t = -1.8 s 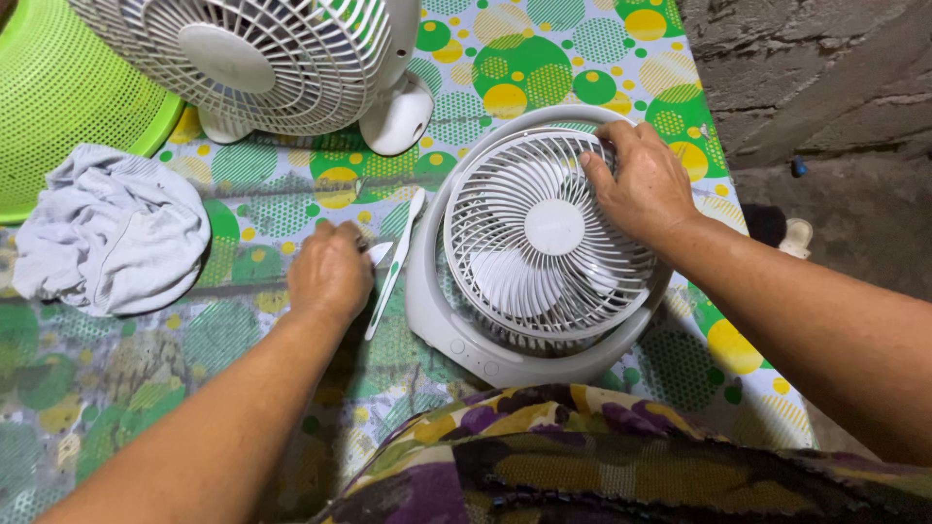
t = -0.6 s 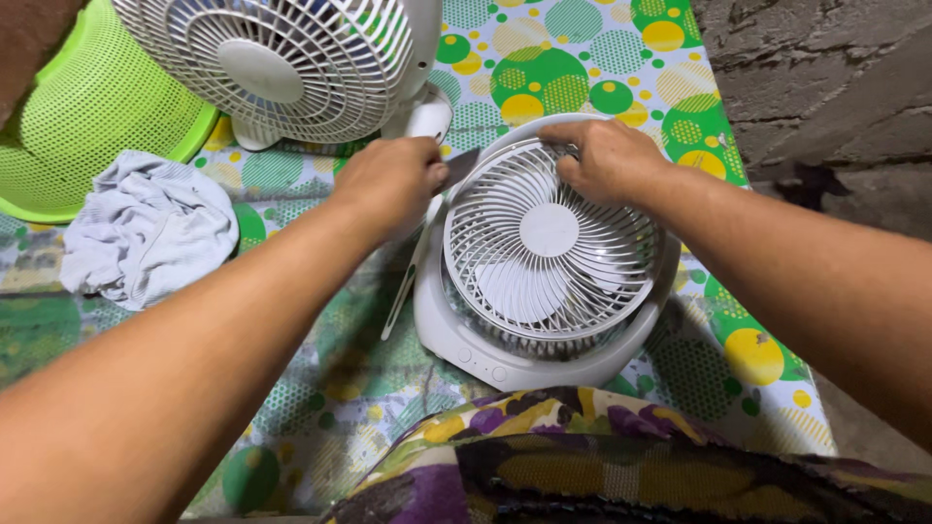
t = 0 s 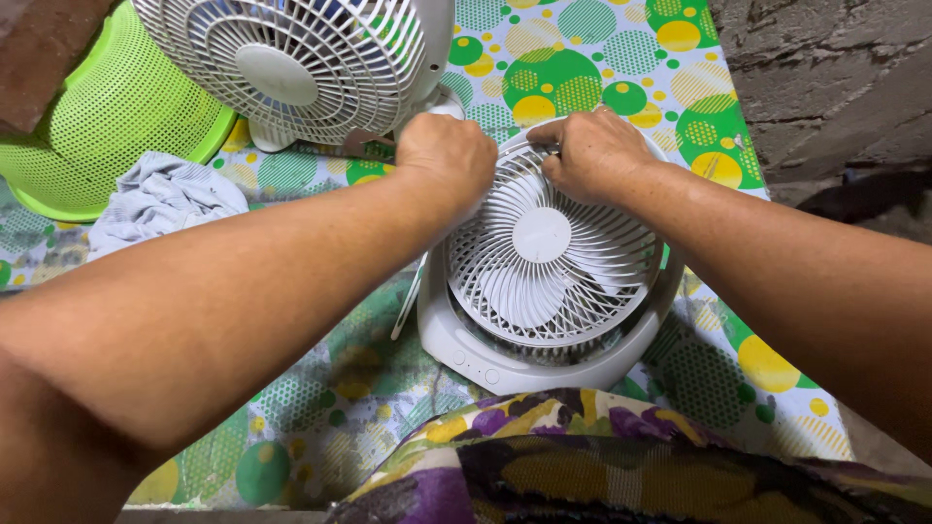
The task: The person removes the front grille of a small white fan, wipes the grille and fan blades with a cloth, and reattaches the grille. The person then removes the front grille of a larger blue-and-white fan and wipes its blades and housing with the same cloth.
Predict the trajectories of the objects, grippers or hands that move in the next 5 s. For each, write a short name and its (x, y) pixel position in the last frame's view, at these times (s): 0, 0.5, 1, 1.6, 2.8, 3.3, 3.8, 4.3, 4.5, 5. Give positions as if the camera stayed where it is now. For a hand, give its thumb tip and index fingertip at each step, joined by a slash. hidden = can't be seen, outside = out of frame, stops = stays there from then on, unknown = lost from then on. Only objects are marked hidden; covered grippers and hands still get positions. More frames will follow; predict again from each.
small white fan body: (545, 262) (543, 265) (545, 262) (548, 265) (553, 265) (553, 264) (547, 268) (558, 275) stops
small white fan's front grille: (542, 234) (537, 237) (543, 237) (545, 245) (556, 244) (558, 244) (558, 253) (569, 261) (569, 264) (572, 270)
metal knife: (390, 144) (383, 192) (427, 176) (452, 157) (396, 143) (380, 179) (361, 218) (341, 263) stops
left hand: (471, 163)/(467, 164) (459, 178)/(458, 182) (439, 175)/(432, 176) (460, 157)/(450, 149) (452, 168)/(459, 165) (459, 159)/(441, 157) (441, 170)/(438, 160) (506, 183)/(508, 170) (508, 179)/(510, 171) (510, 188)/(511, 176)
right hand: (551, 165)/(534, 138) (555, 168)/(538, 143) (557, 165)/(534, 137) (552, 173)/(527, 148) (563, 167)/(534, 136) (550, 168)/(547, 141) (549, 172)/(543, 145) (563, 181)/(561, 157) (557, 166)/(563, 165) (539, 160)/(539, 172)

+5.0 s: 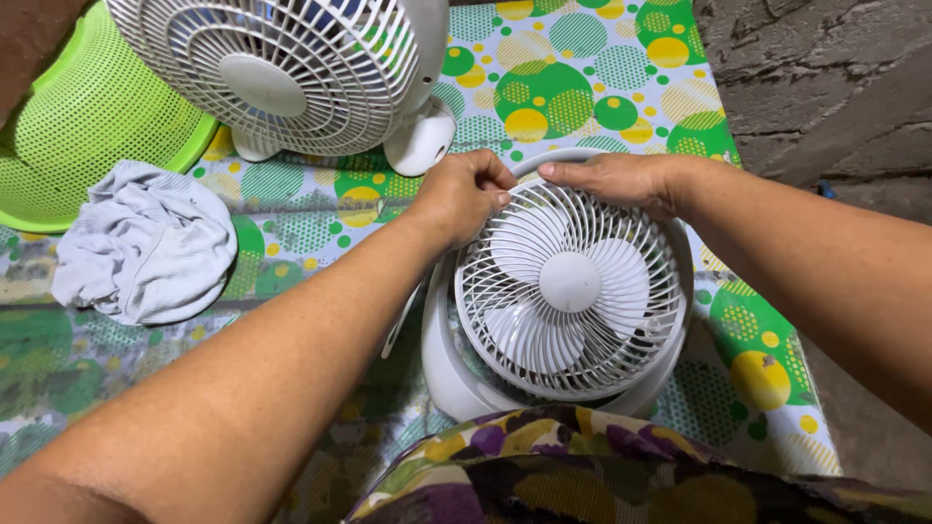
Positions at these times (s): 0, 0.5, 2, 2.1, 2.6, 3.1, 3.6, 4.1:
small white fan's front grille: (569, 281) (571, 266) (572, 267) (571, 270) (573, 262) (561, 263) (559, 266) (538, 257)
left hand: (509, 198)/(510, 186) (513, 198)/(508, 171) (529, 204)/(513, 173) (535, 206)/(515, 170) (517, 191)/(510, 168) (494, 200)/(488, 181) (609, 205)/(589, 159) (580, 191)/(553, 149)
right hand: (539, 171)/(537, 182) (563, 144)/(555, 177) (557, 158)/(560, 183) (552, 163)/(562, 188) (575, 183)/(571, 179) (629, 167)/(601, 200) (623, 169)/(609, 189) (639, 216)/(615, 223)

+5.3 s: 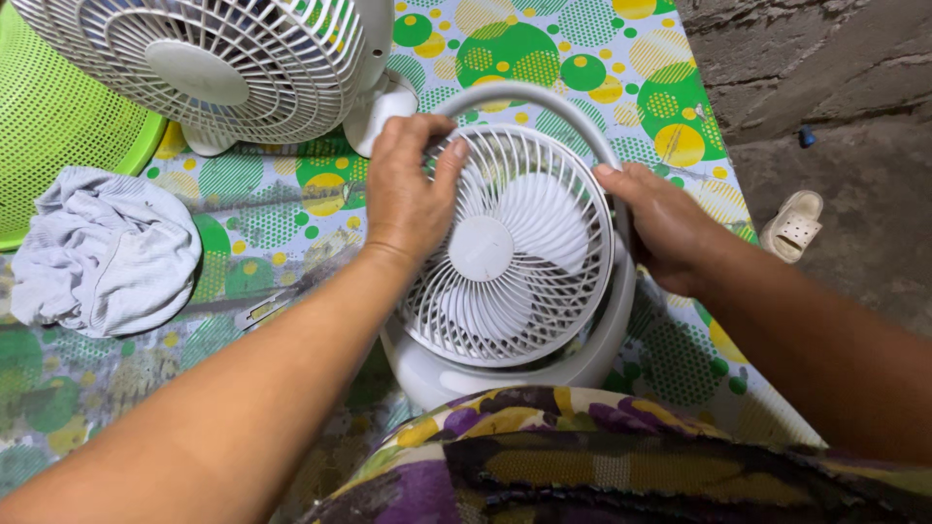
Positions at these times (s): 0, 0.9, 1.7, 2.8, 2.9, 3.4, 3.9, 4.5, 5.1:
small white fan's front grille: (481, 247) (479, 258) (481, 258) (495, 247) (499, 244) (487, 233) (490, 232) (484, 235) (472, 243)
left hand: (462, 147)/(447, 129) (494, 175)/(493, 123) (466, 180)/(479, 129) (433, 164)/(434, 130) (440, 161)/(447, 134) (468, 120)/(494, 109) (493, 120)/(514, 111) (499, 122)/(519, 113) (479, 132)/(504, 122)
right hand: (594, 165)/(577, 191) (586, 158)/(588, 170) (593, 168)/(594, 173) (615, 171)/(584, 188) (612, 172)/(583, 191) (612, 165)/(583, 195) (611, 168)/(592, 185) (608, 171)/(596, 181) (605, 176)/(591, 187)

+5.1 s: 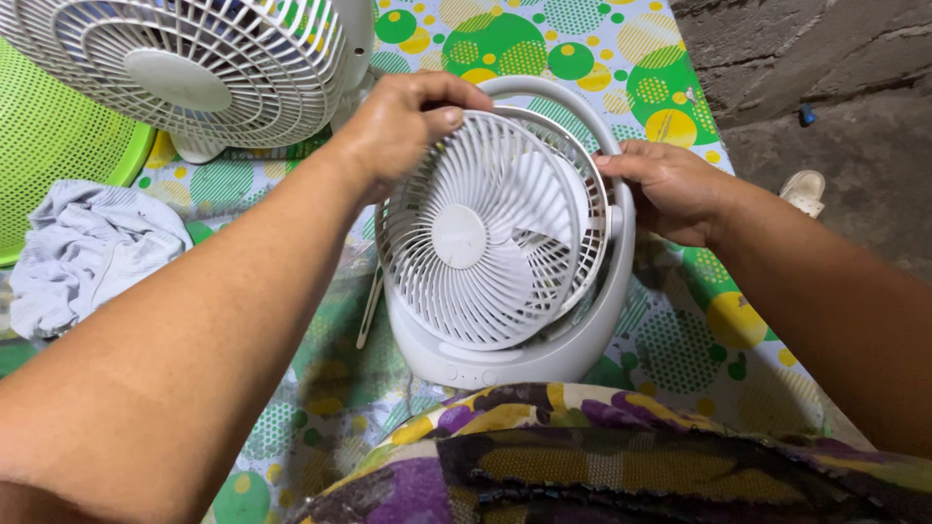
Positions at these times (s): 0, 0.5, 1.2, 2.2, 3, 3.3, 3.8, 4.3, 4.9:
small white fan body: (504, 245) (517, 233) (516, 227) (523, 249) stops
small white fan's front grille: (463, 234) (455, 204) (441, 154) (251, 135) (311, 139) (320, 151) (387, 169) (393, 153) (491, 219)
left hand: (465, 120)/(489, 108) (384, 114)/(406, 99) (364, 145)/(380, 127) (344, 135)/(390, 128) (399, 122)/(462, 133) (402, 142)/(460, 147) (475, 171)/(519, 194) (454, 166)/(496, 189) (422, 151)/(424, 140)
right hand: (597, 160)/(584, 171) (580, 119)/(563, 131) (599, 208)/(596, 177) (606, 164)/(601, 195) (602, 168)/(592, 202) (607, 171)/(595, 185) (537, 108)/(527, 72) (619, 121)/(625, 83) (619, 216)/(617, 212)

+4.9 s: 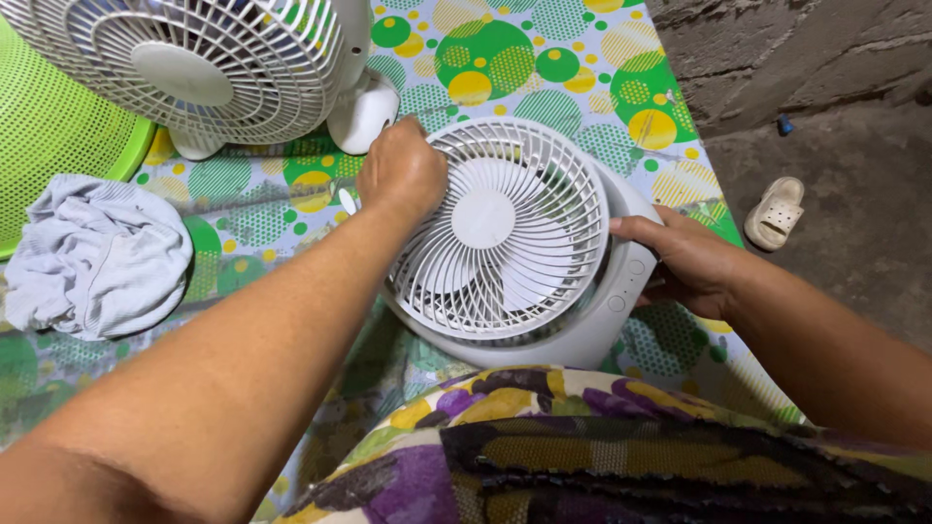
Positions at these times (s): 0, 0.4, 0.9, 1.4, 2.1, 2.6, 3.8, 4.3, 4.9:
small white fan body: (517, 253) (514, 251) (507, 220) (492, 180) (505, 202) (494, 212) (499, 237) (501, 247) (501, 250)
small white fan's front grille: (486, 221) (482, 222) (409, 134) (294, 116) (448, 152) (449, 177) (485, 223) (468, 251) (472, 257)
left hand: (419, 153)/(422, 143) (421, 155)/(416, 139) (384, 126)/(410, 141) (353, 115)/(409, 140) (382, 116)/(380, 120) (362, 115)/(359, 106) (451, 142)/(433, 106) (420, 180)/(400, 141) (428, 191)/(407, 144)
right hand: (612, 218)/(609, 215) (609, 222)/(607, 218) (592, 154)/(603, 155) (578, 96)/(589, 95) (579, 121)/(588, 120) (588, 143)/(587, 150) (592, 214)/(625, 148) (545, 222)/(542, 137) (558, 246)/(547, 158)

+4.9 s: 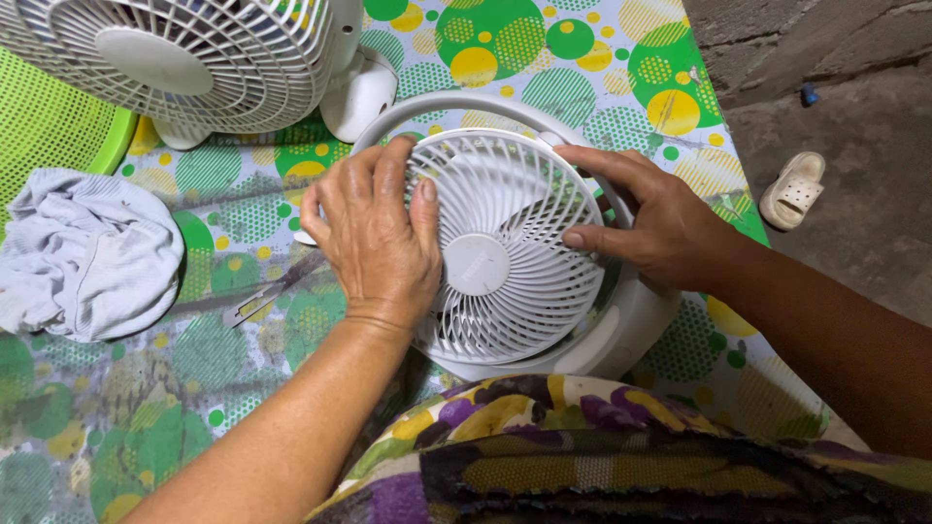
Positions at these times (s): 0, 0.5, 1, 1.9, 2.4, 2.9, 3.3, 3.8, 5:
small white fan body: (507, 253) (514, 250) (513, 258) (506, 265) (510, 266) (512, 273) (508, 275) stops
small white fan's front grille: (478, 259) (497, 254) (503, 259) (496, 269) (498, 270) (501, 277) (496, 280) (493, 280) (500, 285)
left hand: (431, 189)/(408, 141) (460, 181)/(441, 129) (472, 185)/(454, 135) (462, 205)/(443, 150) (463, 194)/(446, 149) (470, 152)/(463, 157) (488, 164)/(462, 173) (474, 161)/(458, 158) (455, 188)/(455, 170)
right hand: (567, 247)/(557, 153) (588, 221)/(580, 144) (525, 132)/(515, 135) (522, 173)/(510, 137) (522, 174)/(513, 144) (522, 180)/(517, 156) (518, 184)/(513, 163) (518, 181)/(512, 154) (519, 185)/(520, 156)

